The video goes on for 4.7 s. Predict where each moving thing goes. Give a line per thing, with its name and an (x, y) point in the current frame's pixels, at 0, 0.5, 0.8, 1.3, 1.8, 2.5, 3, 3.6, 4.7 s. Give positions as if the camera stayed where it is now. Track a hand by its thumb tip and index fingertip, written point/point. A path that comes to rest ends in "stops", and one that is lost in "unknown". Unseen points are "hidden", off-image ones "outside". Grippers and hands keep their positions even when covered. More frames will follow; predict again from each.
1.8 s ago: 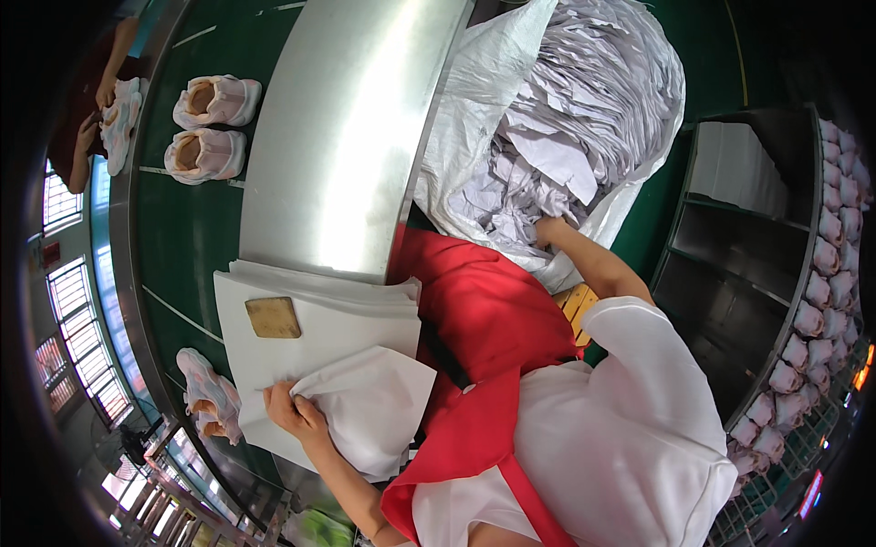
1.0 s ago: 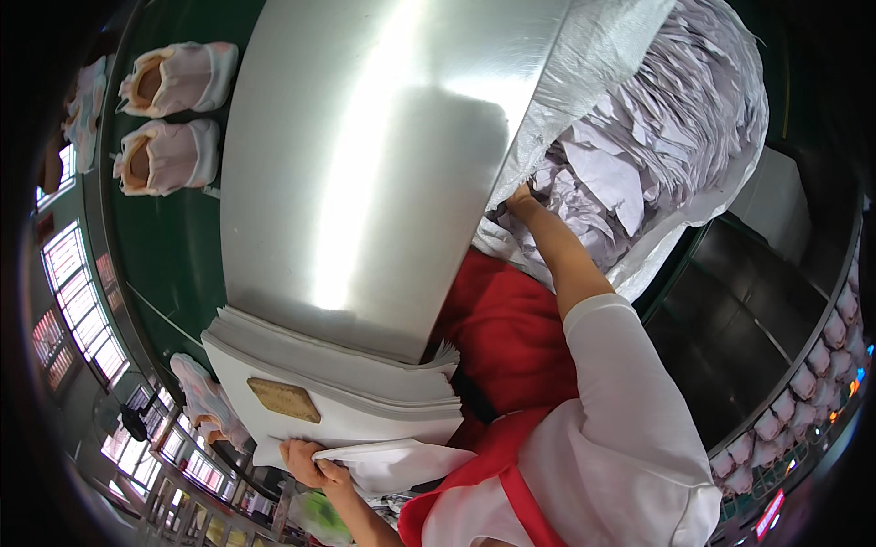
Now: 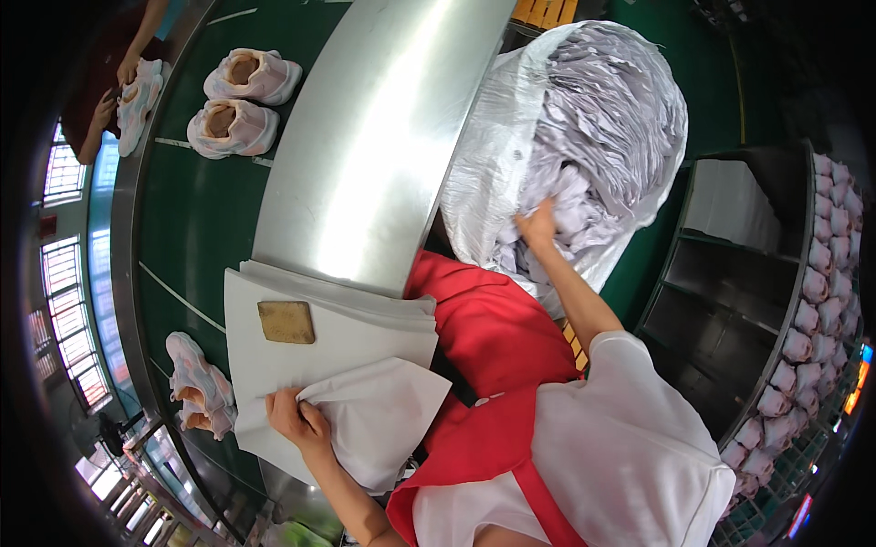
white paper sheet: (370, 417) (370, 414) (371, 411) (371, 417) (380, 464) (372, 463) (346, 440) (333, 444) (358, 482)
crumpled lilac-white paper: hidden hidden (543, 208) (553, 198) (367, 331) (283, 397) (311, 373) (290, 383) (299, 448)
left hand: (305, 402)/(302, 397) (304, 400)/(305, 392) (305, 398)/(305, 392) (307, 396)/(306, 393) (327, 414)/(285, 373) (308, 431)/(304, 421) (264, 423)/(282, 435) (248, 437)/(265, 438) (275, 488)/(278, 469)
right hand: (514, 214)/(539, 194) (467, 227)/(477, 215) (490, 225)/(479, 211) (573, 181)/(576, 179) (417, 323)/(385, 269) (312, 376)/(270, 327) (358, 330)/(335, 302) (393, 384)/(340, 382) (538, 206)/(559, 209)

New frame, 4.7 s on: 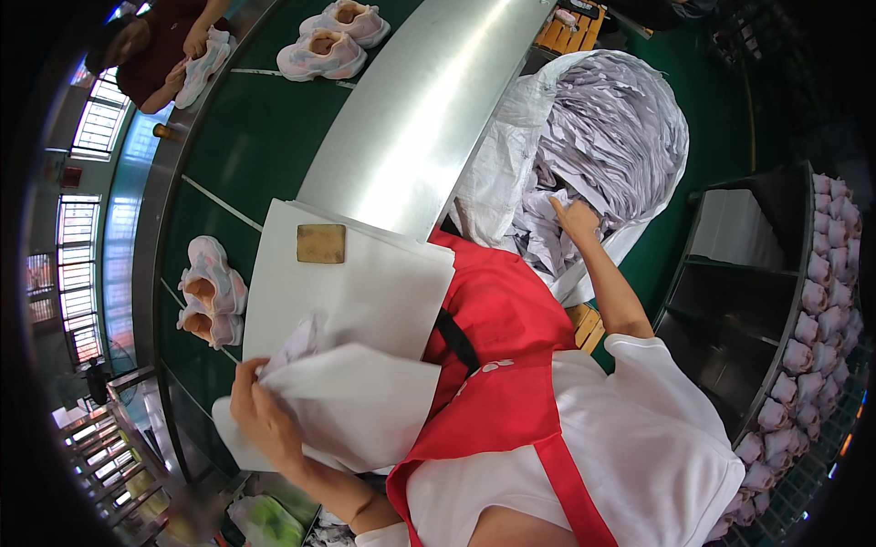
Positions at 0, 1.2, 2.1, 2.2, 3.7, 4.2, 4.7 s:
white paper sheet: (349, 403) (299, 417) (287, 434) (285, 423) (264, 356) (242, 369) (237, 366)
crumpled lilac-white paper: (298, 342) (220, 419) hidden hidden hidden hidden hidden
left hand: (256, 382)/(266, 371) (263, 399)/(246, 407) (205, 404)/(179, 377) (223, 391)/(171, 394) (255, 369)/(243, 335) (209, 381)/(209, 357) (181, 367)/(206, 354)
right hand: (554, 203)/(573, 209) (263, 380)/(240, 362) (290, 438)/(216, 362) (278, 403)/(226, 346) (280, 388)/(240, 344) (283, 397)/(236, 343) (272, 383)/(235, 344)

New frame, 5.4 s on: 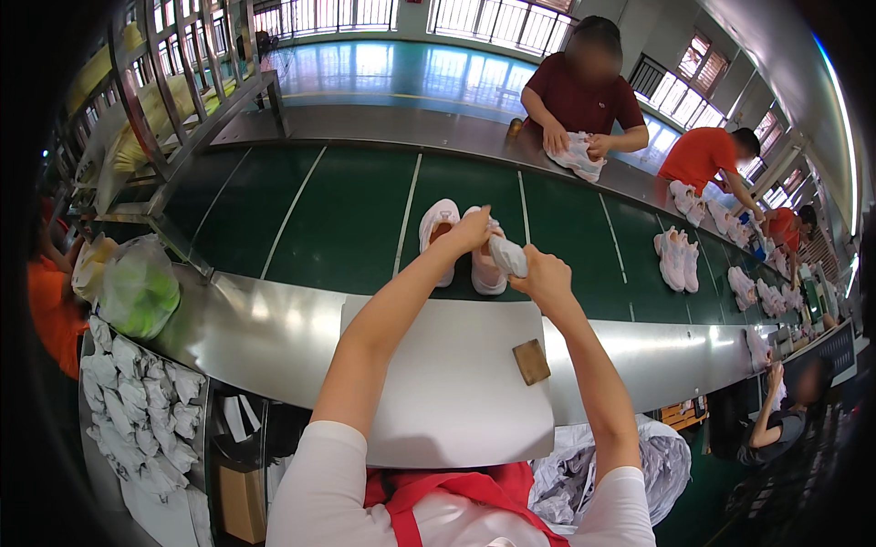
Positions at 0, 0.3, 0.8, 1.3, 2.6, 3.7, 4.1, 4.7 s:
white paper sheet: hidden hidden hidden hidden (434, 369) (424, 414) (421, 417) (417, 418)
flat brown block: (531, 362) (531, 362) (531, 362) (531, 362) (511, 347) (492, 344) (488, 358) (488, 358)
pale pink sneaker: (486, 260) (480, 261) (490, 266) (492, 265) (512, 258) stops
left hand: (490, 230)/(489, 219) (483, 231)/(483, 228) (491, 234)/(490, 230) (490, 251)/(492, 229) outside/(677, 540) (450, 364)/(445, 367) stops
right hand: (513, 279)/(527, 263) (509, 272)/(515, 256) (481, 252)/(486, 252) (492, 259)/(505, 237) (498, 359)/(515, 342) (494, 351)/(503, 334) (568, 444)/(567, 441) (595, 486)/(598, 486)

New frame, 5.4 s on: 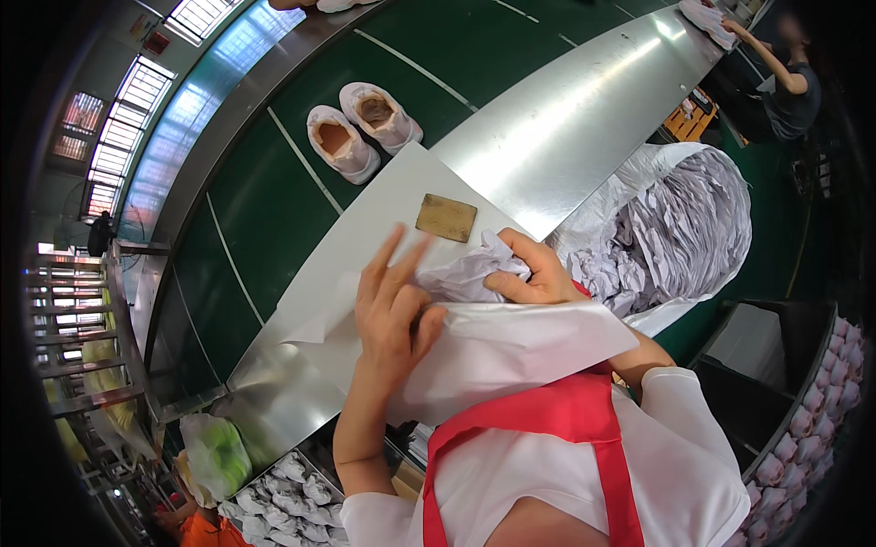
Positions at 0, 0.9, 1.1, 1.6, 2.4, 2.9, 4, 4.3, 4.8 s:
white paper sheet: (472, 353) (371, 305) (371, 305) (396, 341) (355, 333) (387, 350) (411, 274) (406, 223) (360, 245)
crumpled lilac-white paper: (472, 271) hidden hidden hidden (242, 309) hidden hidden hidden hidden
crumpled lilac-white paper: hidden (604, 264) (609, 255) (632, 159) (287, 262) hidden hidden hidden hidden
left hand: (441, 296)/(422, 308) (335, 244)/(334, 254) (334, 248)/(333, 257) (341, 283)/(342, 289) (280, 296)/(269, 297) (321, 334)/(242, 277) (365, 276)/(350, 236) (368, 299)/(346, 243) (329, 255)/(300, 236)
right hand: (486, 281)/(478, 253) (587, 269)/(595, 261) (618, 253)/(619, 254) (684, 197)/(672, 185) (432, 191)/(420, 122) (365, 353)/(346, 280) (389, 320)/(370, 269) (408, 273)/(407, 207) (374, 309)/(347, 226)

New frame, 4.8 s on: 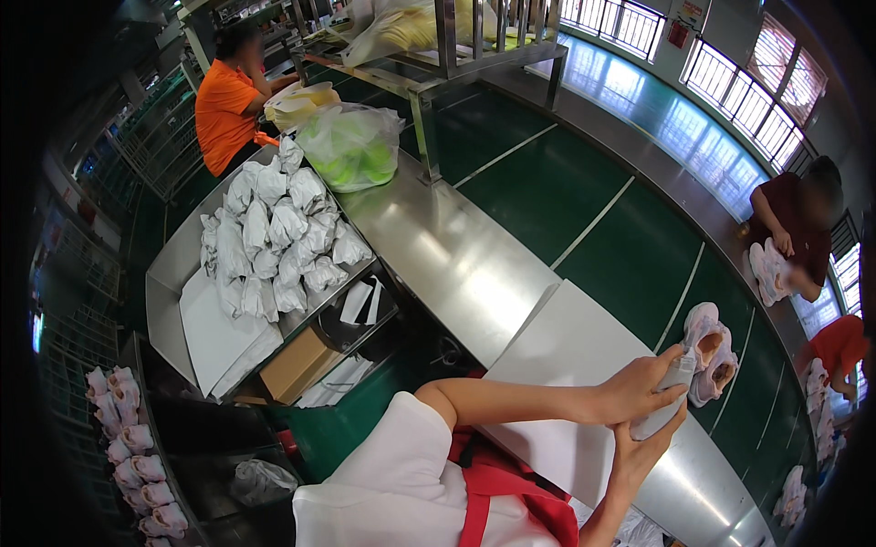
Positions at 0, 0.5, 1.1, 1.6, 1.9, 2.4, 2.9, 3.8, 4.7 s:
white paper sheet: (662, 397) (665, 363) (717, 371) hidden hidden hidden hidden hidden hidden
white paper sheet: hidden (563, 394) (563, 394) (563, 394) (563, 394) (563, 394) (558, 382) (550, 407) (526, 387)
flat brown block: (654, 431) (654, 431) (654, 431) (654, 431) (654, 431) (654, 431) (659, 406) (649, 412) (649, 412)
pale pink sneaker: (701, 336) (701, 336) (689, 347) (688, 356) (677, 339) (700, 339) (704, 357) stops
left hand: (681, 394)/(677, 352) (694, 343)/(688, 352) (713, 336)/(714, 327) (708, 342)/(705, 341) (684, 331)/(703, 314) (702, 328)/(714, 317) (614, 395)/(628, 398) (611, 416)/(608, 410) (606, 377)/(606, 379)
right hand: (622, 414)/(683, 393) (629, 406)/(677, 381) (707, 393)/(726, 382) (695, 351)/(693, 350) (697, 322)/(710, 319) (692, 358)/(704, 354) (635, 407)/(650, 403) (668, 429)/(680, 419) (573, 468)/(571, 471)

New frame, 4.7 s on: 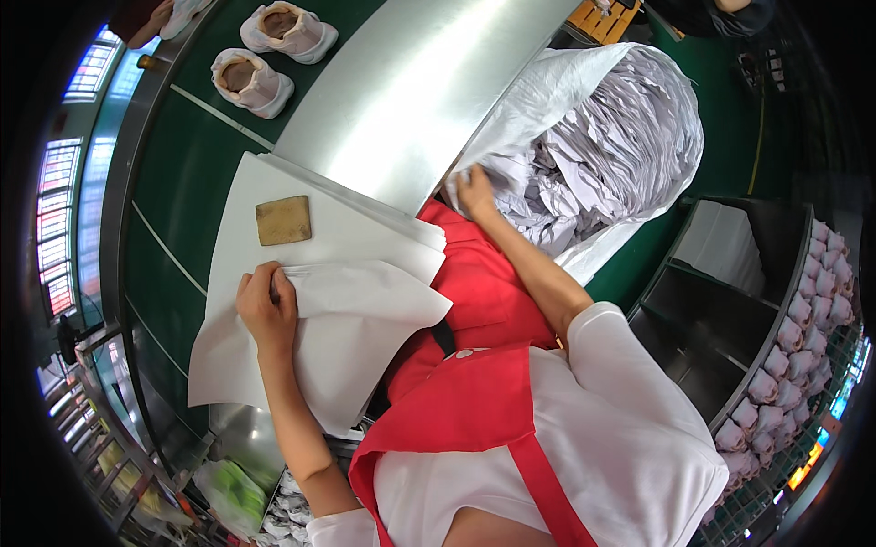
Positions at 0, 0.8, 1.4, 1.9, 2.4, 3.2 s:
right hand: (453, 178)/(459, 175) (523, 209)/(530, 209) (499, 175)/(494, 159) (515, 172)/(520, 159) (594, 186)/(593, 184) (528, 193)/(528, 185)

